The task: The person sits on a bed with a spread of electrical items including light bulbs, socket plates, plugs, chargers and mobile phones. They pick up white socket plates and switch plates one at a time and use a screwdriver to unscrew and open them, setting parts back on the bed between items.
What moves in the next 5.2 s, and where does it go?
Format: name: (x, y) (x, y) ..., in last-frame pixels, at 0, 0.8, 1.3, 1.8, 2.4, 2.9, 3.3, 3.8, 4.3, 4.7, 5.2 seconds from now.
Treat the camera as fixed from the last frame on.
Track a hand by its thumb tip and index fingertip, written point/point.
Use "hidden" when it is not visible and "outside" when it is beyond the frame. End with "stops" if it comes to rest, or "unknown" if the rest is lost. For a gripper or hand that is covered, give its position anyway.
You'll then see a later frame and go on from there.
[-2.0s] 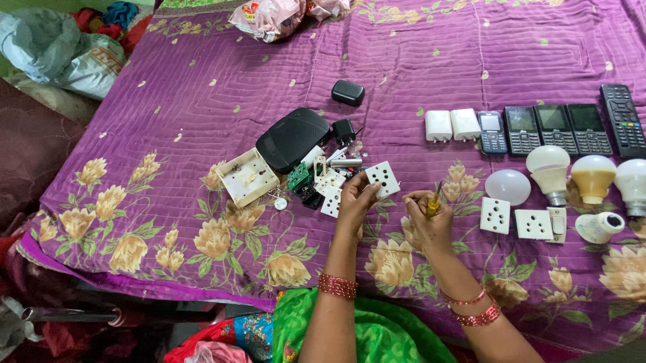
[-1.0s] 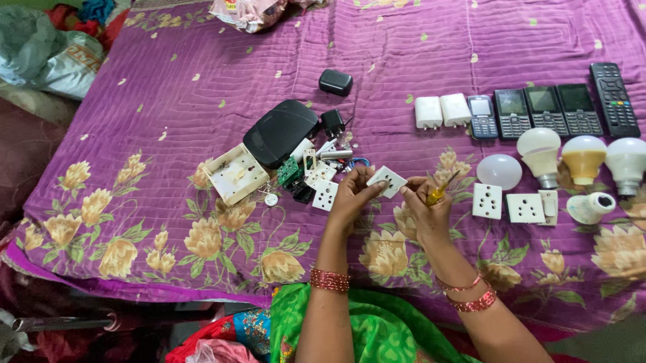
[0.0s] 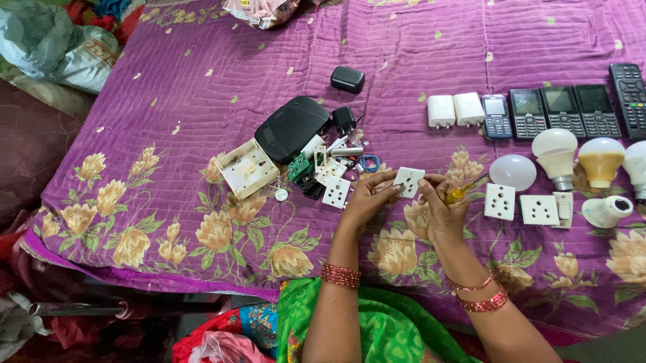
yellow-handled screwdriver: (460, 192) (454, 189) (454, 188) (447, 185) (598, 194) (645, 212) (635, 213) (525, 216) (401, 200) stops
white socket plate: (408, 183) (404, 182) (404, 182) (399, 178) (456, 198) (465, 192) (464, 190) (461, 195) stops
left hand: (399, 189)/(401, 173) (394, 186)/(391, 169) (396, 187)/(395, 170) (392, 183)/(393, 167) (447, 207)/(449, 177) (465, 207)/(457, 170) (465, 208)/(456, 184) (403, 172)/(393, 153) (336, 200)/(318, 191) (333, 197)/(320, 185) (341, 183)/(332, 165)
right hand: (421, 183)/(425, 181) (420, 184)/(431, 197) (418, 184)/(419, 183) (419, 183)/(422, 182) (561, 185)/(563, 184) (588, 196)/(592, 222) (580, 192)/(585, 221) (490, 205)/(499, 217) (398, 205)/(405, 197) stops

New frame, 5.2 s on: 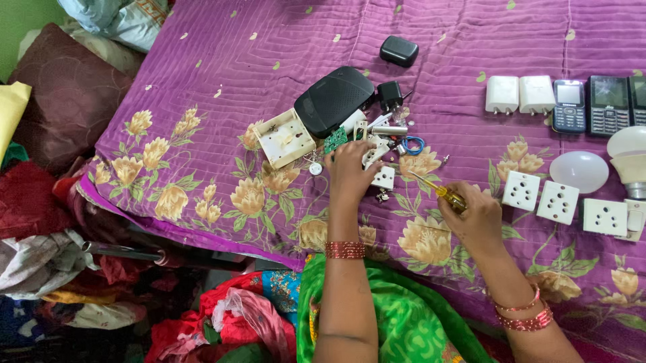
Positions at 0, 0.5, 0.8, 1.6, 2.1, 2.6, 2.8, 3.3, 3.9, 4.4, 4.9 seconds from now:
yellow-handled screwdriver: (442, 192) (442, 191) (443, 192) (438, 193) (438, 191) (430, 194) (432, 192) (431, 195) (431, 192) (439, 185) (500, 184)
white socket plate: (374, 150) (365, 146) (333, 140) (393, 167) stops
small white switch: (353, 121) (353, 121) (353, 121) (353, 121) (353, 121) hidden hidden hidden hidden (362, 136) (461, 185)
left hand: (382, 164)/(374, 144) (362, 143)/(359, 137) (324, 136)/(317, 126) (366, 151)/(366, 133) (360, 149)/(362, 134) (380, 137)/(377, 122) (385, 143)/(376, 128) (385, 142)/(367, 127) (377, 138)/(367, 129) (364, 147)/(356, 138) (462, 200)/(457, 182)
right hand: (441, 198)/(448, 190) (440, 198)/(448, 191) (440, 198)/(448, 192) (439, 199)/(446, 191) (439, 197)/(446, 190) (430, 202)/(437, 197) (432, 199)/(439, 195) (431, 203)/(438, 197) (431, 201)/(439, 195) (437, 193)/(441, 188) (479, 187)/(471, 182)

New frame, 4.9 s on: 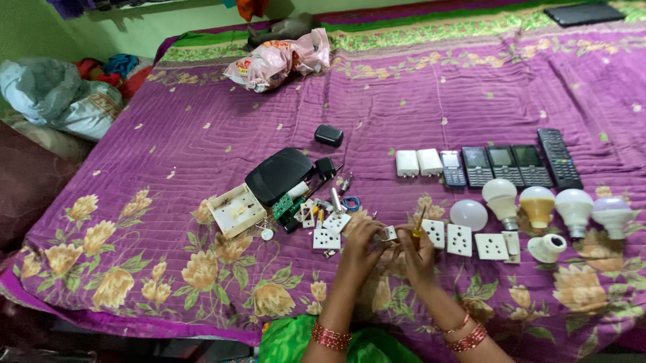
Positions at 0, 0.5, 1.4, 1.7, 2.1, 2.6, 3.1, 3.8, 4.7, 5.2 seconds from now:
yellow-handled screwdriver: (417, 230) (430, 234) (424, 240) (424, 238) (424, 239) (412, 246) (379, 240) stops
small white switch: (389, 233) (392, 234) (389, 235) (389, 236) (388, 237) (361, 217) (350, 213) stops
left hand: (390, 244)/(385, 230) (384, 245)/(379, 229) (383, 242)/(382, 233) (385, 247)/(382, 238) (384, 254)/(383, 233) (366, 229)/(358, 205) (348, 215)/(345, 200) (351, 216)/(350, 204) stops
right hand: (402, 234)/(397, 231) (405, 234)/(405, 230) (402, 237)/(410, 243) (399, 238)/(408, 244) (398, 241)/(409, 246) (411, 238)/(400, 240) (378, 246)/(382, 240) stops

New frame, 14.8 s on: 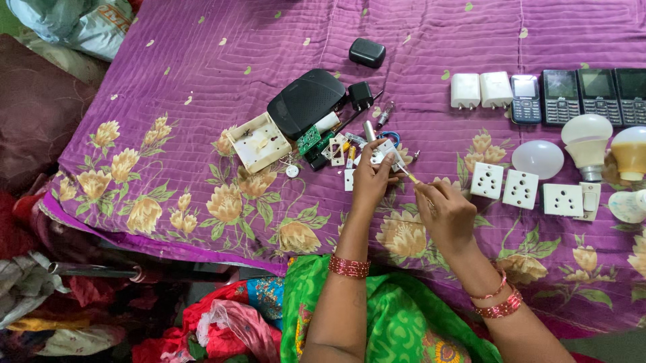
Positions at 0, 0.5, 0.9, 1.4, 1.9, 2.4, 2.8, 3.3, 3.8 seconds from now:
yellow-handled screwdriver: (417, 183) (419, 182) (421, 181) (419, 182) (418, 184) (423, 182) (423, 182) (436, 179) (431, 181)
small white switch: (392, 154) (391, 155) (392, 155) (391, 155) (393, 155) (392, 155) (394, 156) (407, 167) (391, 148)
left hand: (392, 154)/(386, 140) (391, 155)/(386, 140) (391, 154)/(386, 140) (391, 155)/(386, 141) (392, 155)/(387, 140) (391, 153)/(387, 139) (394, 156)/(392, 141) (411, 170)/(409, 149) (394, 160)/(383, 132)
right hand: (419, 190)/(420, 184) (421, 188)/(422, 184) (422, 189)/(424, 183) (421, 189)/(422, 184) (420, 190)/(422, 186) (423, 189)/(427, 183) (421, 188)/(426, 182) (432, 184)/(433, 176) (427, 186)/(432, 178)

